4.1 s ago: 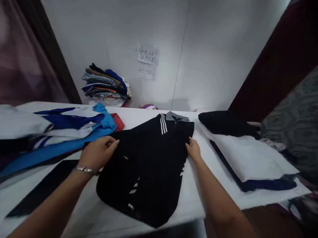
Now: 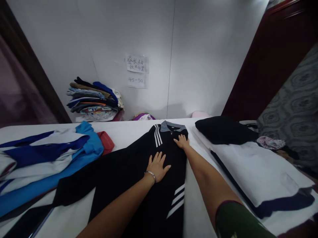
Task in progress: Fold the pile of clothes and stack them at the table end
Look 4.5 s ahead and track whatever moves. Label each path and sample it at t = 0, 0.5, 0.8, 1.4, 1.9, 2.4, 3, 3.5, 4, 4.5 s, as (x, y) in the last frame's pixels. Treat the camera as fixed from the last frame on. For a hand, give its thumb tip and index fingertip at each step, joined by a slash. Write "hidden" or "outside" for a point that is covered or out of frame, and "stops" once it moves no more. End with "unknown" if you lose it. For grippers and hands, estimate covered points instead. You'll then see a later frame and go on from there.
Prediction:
black long-sleeved polo shirt with white stripes and grey collar: (152, 178) (148, 190) (148, 190) (149, 188) (146, 194) (152, 200) (149, 196) (151, 201) (157, 197) (156, 193)
left hand: (170, 165)/(165, 155) (163, 164)/(161, 156) (131, 181)/(132, 171) (79, 184)/(73, 179) (72, 151)/(71, 151) (179, 171)/(181, 156) (111, 187)/(107, 172) (122, 188)/(127, 179) (151, 187)/(151, 186) (151, 143)/(158, 150)
right hand: (174, 139)/(179, 135) (168, 154)/(172, 147) (159, 175)/(162, 161) unknown

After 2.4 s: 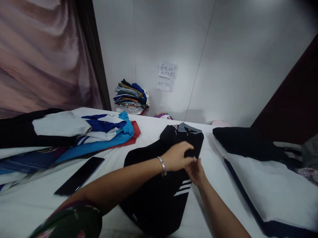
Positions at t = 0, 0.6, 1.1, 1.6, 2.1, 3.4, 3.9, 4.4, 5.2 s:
black long-sleeved polo shirt with white stripes and grey collar: (164, 176) (162, 173) (164, 175) (168, 176) (167, 173) (172, 168) (173, 166) (174, 165) (170, 171)
left hand: (190, 157)/(193, 148) (137, 159)/(135, 148) (145, 160)/(149, 156) (165, 166)/(165, 167) (169, 136)/(174, 143) (173, 148)/(173, 148) (170, 159)/(170, 158) (163, 160)/(163, 158) (151, 181)/(150, 169)
right hand: (196, 156)/(183, 150) (195, 142)/(191, 139) (227, 112)/(221, 107) (232, 136)/(224, 131) (177, 175)/(168, 178) (188, 137)/(188, 140) (180, 131)/(183, 131) (187, 132)/(188, 133) (181, 154)/(181, 148)

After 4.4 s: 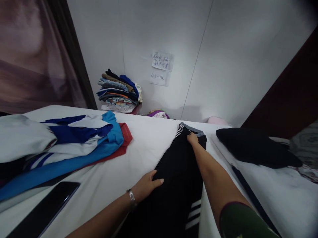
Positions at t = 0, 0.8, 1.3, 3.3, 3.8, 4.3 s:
black long-sleeved polo shirt with white stripes and grey collar: (176, 178) (174, 193) (174, 195) (152, 192) (155, 199) (155, 199)
left hand: (164, 180)/(163, 173) (149, 219)/(146, 193) (140, 218)/(134, 194) unknown
right hand: (187, 135)/(189, 135) (184, 165)/(183, 157) (180, 198)/(177, 178) (246, 217)/(250, 200) (202, 160)/(202, 153) (210, 167)/(211, 160)

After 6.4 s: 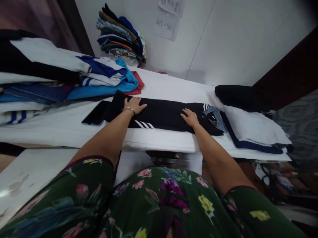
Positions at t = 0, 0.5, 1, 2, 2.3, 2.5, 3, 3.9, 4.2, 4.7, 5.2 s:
left hand: (146, 104)/(141, 99) (146, 104)/(142, 99) (147, 104)/(142, 99) (146, 104)/(142, 99) (145, 104)/(141, 99) (145, 104)/(141, 99) (144, 104)/(140, 99) (144, 104)/(141, 100) (125, 93)/(121, 93) (124, 98)/(117, 98) (118, 97)/(111, 94)
right hand: (181, 114)/(182, 110) (181, 114)/(182, 110) (182, 114)/(183, 110) (181, 115)/(182, 110) (181, 115)/(181, 111) (181, 115)/(182, 111) (181, 116)/(181, 111) (195, 110)/(199, 107) stops

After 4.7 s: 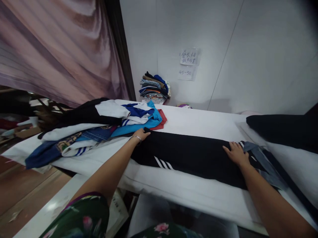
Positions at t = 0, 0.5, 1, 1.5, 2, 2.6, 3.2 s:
left hand: (150, 133)/(145, 132) (146, 132)/(142, 129) (161, 137)/(159, 132) (158, 139)/(161, 138) (161, 137)/(159, 132) (163, 161)/(162, 152) (161, 157)/(162, 152)
right hand: (224, 146)/(229, 142) (223, 146)/(227, 142) (222, 145)/(226, 141) (234, 145)/(236, 141) (220, 158)/(220, 150) (245, 182)/(236, 170) (255, 185)/(240, 175)

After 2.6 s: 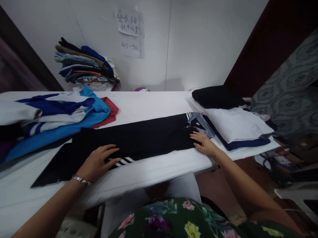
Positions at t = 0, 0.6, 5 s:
black long-sleeved polo shirt with white stripes and grey collar: (142, 139) (142, 139) (154, 142)
left hand: (120, 159)/(119, 150) (117, 156)/(119, 149) (91, 137)/(88, 135)
right hand: (194, 144)/(188, 138) (200, 143)/(191, 140) (182, 122)/(182, 119)

